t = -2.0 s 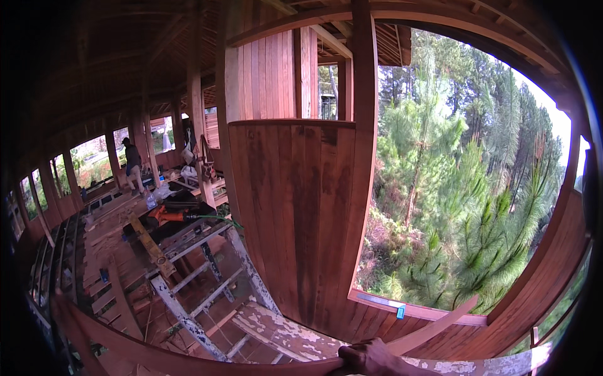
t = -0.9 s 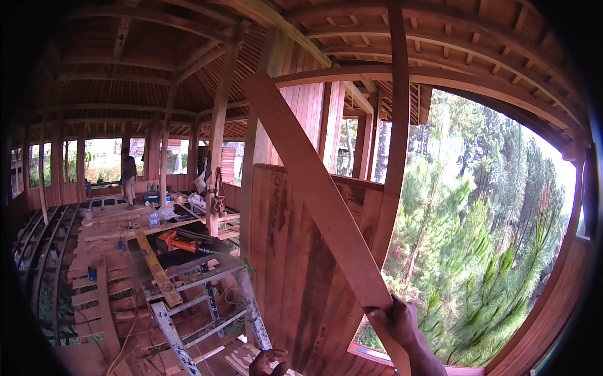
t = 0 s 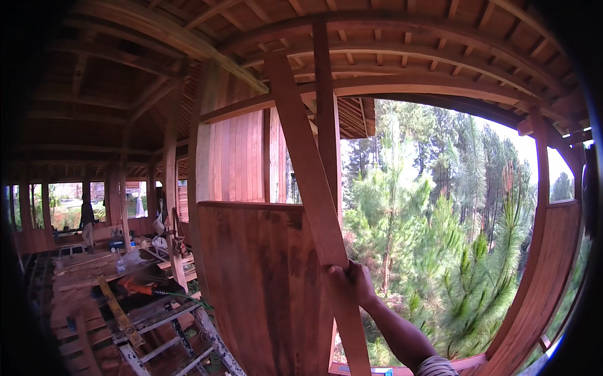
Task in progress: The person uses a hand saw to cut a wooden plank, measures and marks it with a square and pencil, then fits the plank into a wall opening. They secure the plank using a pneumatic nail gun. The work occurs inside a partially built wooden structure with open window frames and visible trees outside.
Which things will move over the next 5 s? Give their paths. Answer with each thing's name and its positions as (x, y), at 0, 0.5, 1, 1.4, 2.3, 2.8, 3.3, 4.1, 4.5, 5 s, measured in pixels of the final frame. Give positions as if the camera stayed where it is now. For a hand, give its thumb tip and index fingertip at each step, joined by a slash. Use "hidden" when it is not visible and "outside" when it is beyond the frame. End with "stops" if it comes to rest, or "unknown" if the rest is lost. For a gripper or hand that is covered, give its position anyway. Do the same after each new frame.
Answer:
long reddish wooden plank: (318, 209) (321, 201) (318, 182) (314, 181) (318, 175) (323, 170) (326, 161) (321, 168) (323, 165) (318, 172)
left hand: outside (328, 363)/(317, 348) (332, 287)/(315, 281) (324, 248)/(308, 245) (329, 237)/(319, 231) (336, 240)/(325, 237) (336, 235)/(321, 222) (334, 246)/(310, 219) (335, 245)/(315, 219) (305, 185)/(300, 173)
right hand: (330, 268)/(333, 266) (322, 223)/(326, 232) (311, 163)/(321, 172) (316, 172)/(326, 155) (321, 169)/(330, 146) (311, 186)/(311, 157) (315, 173)/(310, 149) (313, 176)/(309, 154) unknown

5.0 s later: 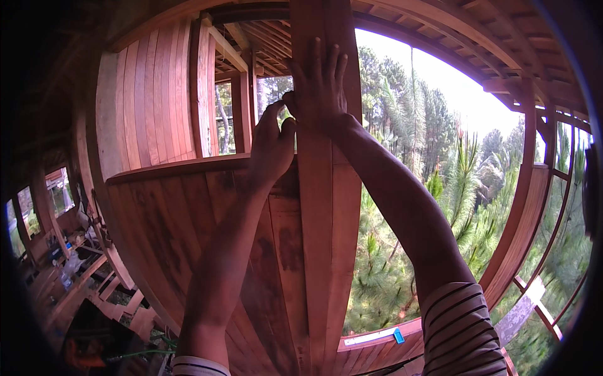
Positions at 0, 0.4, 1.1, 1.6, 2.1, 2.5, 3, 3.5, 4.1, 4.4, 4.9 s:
long reddish wooden plank: (312, 99) (313, 98) (319, 110) (303, 146) (308, 139) (322, 134) (316, 131) (291, 131) (290, 129) (298, 128) (296, 125)
short pencil: hidden hidden hidden hidden hidden (371, 210) (352, 185) (342, 183) (332, 173) (336, 177) (334, 177)
left hand: (292, 120)/(278, 102) (336, 129)/(313, 103) (351, 120)/(326, 110) (333, 104)/(311, 92) (337, 108)/(314, 91) (342, 108)/(329, 98) (340, 104)/(328, 95) (312, 103)/(302, 98) (314, 101)/(299, 96) stops
right hand: (289, 92)/(289, 61) (289, 89)/(288, 57) (344, 84)/(348, 47) unknown

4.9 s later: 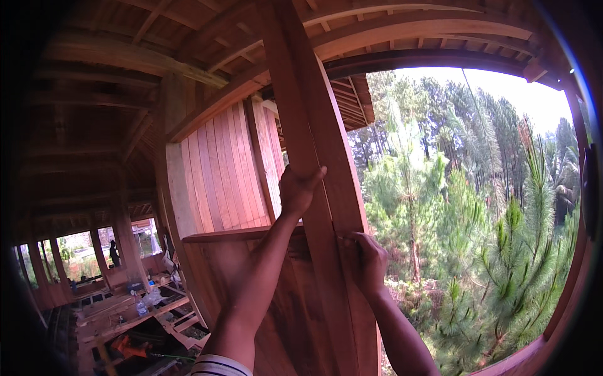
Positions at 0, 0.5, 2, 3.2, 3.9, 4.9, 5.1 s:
long reddish wooden plank: (313, 193) (303, 194) (304, 194) (304, 193) (299, 193) outside outside
short pencil: (344, 238) (338, 231) (336, 232) (335, 231) (356, 332) outside outside
left hand: (324, 169)/(311, 163) (320, 161)/(308, 157) (321, 161)/(308, 157) (320, 161)/(308, 158) (315, 158)/(306, 154) (75, 292)/(94, 315) outside
right hand: (350, 240)/(349, 234) (345, 237)/(345, 232) (341, 237)/(340, 233) (342, 235)/(341, 231) (366, 336)/(361, 331) unknown

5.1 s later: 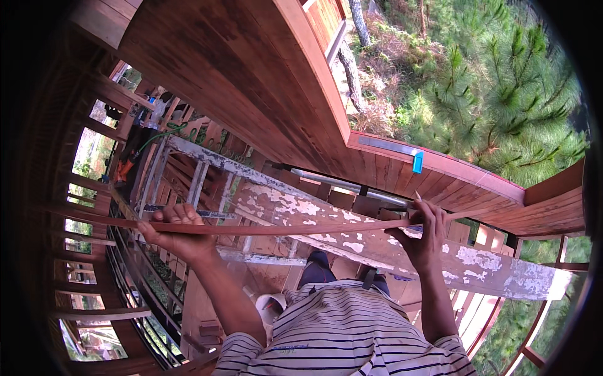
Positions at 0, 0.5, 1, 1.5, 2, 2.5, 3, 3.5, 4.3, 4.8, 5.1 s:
long reddish wooden plank: (264, 229) (352, 248) (382, 243) (385, 251) (390, 250) (393, 242) (399, 237) (398, 239) (403, 239) stops
steel try square with teal handle: (398, 149) (398, 149) (398, 149) (398, 149) (392, 143) (402, 144) (402, 211) (397, 199) stops
short pencil: (418, 197) (430, 191) (437, 188) (441, 186) hidden hidden hidden (411, 247) (418, 242) (420, 242) (427, 223)
left hand: (135, 224)/(160, 214) (245, 257)/(259, 255) (314, 261)/(327, 258) (323, 261)/(338, 269) (332, 258)/(349, 276) (346, 262)/(356, 277) (405, 259)/(402, 225) (402, 253)/(401, 222) (403, 249)/(400, 221) stops
right hand: (389, 230)/(418, 200) (464, 209)/(468, 183) (436, 202)/(442, 190) (438, 187)/(439, 186) (424, 169)/(434, 182) (439, 193)/(438, 199) (401, 258)/(399, 271) (414, 242)/(416, 241) (418, 237)/(418, 238) (420, 237)/(420, 236) (428, 224)/(429, 224)

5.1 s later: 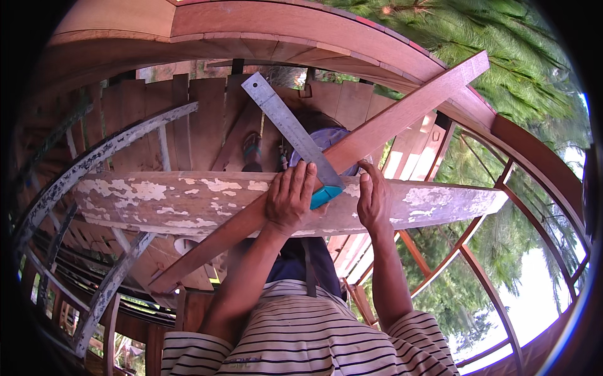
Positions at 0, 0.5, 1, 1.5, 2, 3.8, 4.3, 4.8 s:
long reddish wooden plank: (316, 170) (314, 169) (315, 170) (311, 141) (297, 118) (235, 154) stops
steel try square with teal handle: (302, 142) (302, 141) (303, 144) (305, 145) (350, 155) (406, 205) stops
short pencil: (360, 165) (331, 158) (344, 178) (349, 162) (359, 190) hidden hidden hidden
left hand: (322, 200)/(312, 163) (323, 199)/(311, 162) (322, 196)/(312, 161) (317, 188)/(308, 154) (305, 194)/(282, 150) (241, 252)/(214, 255) (271, 253)/(255, 257) (280, 265)/(282, 261)
right hand: (364, 171)/(364, 166) (336, 164)/(338, 160) (346, 185)/(349, 183) (330, 179)/(342, 168) (354, 191)/(353, 189) unknown

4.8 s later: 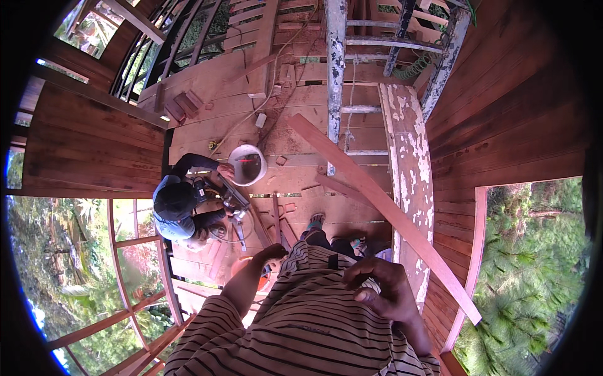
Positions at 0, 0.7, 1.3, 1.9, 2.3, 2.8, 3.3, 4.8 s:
left hand: (288, 257)/(285, 258) (286, 315)/(303, 307) (283, 318)/(287, 311) (235, 268)/(264, 275) (252, 278)/(279, 279) (250, 295)/(268, 296) (247, 306)/(264, 304) (265, 318)/(255, 303)
right hand: (351, 295)/(350, 271) (361, 270)/(363, 267) (366, 269)/(361, 264) (357, 270)/(352, 262) (366, 247)/(356, 240) (350, 222)/(337, 218) (348, 224)/(337, 221) (345, 227)/(341, 223)

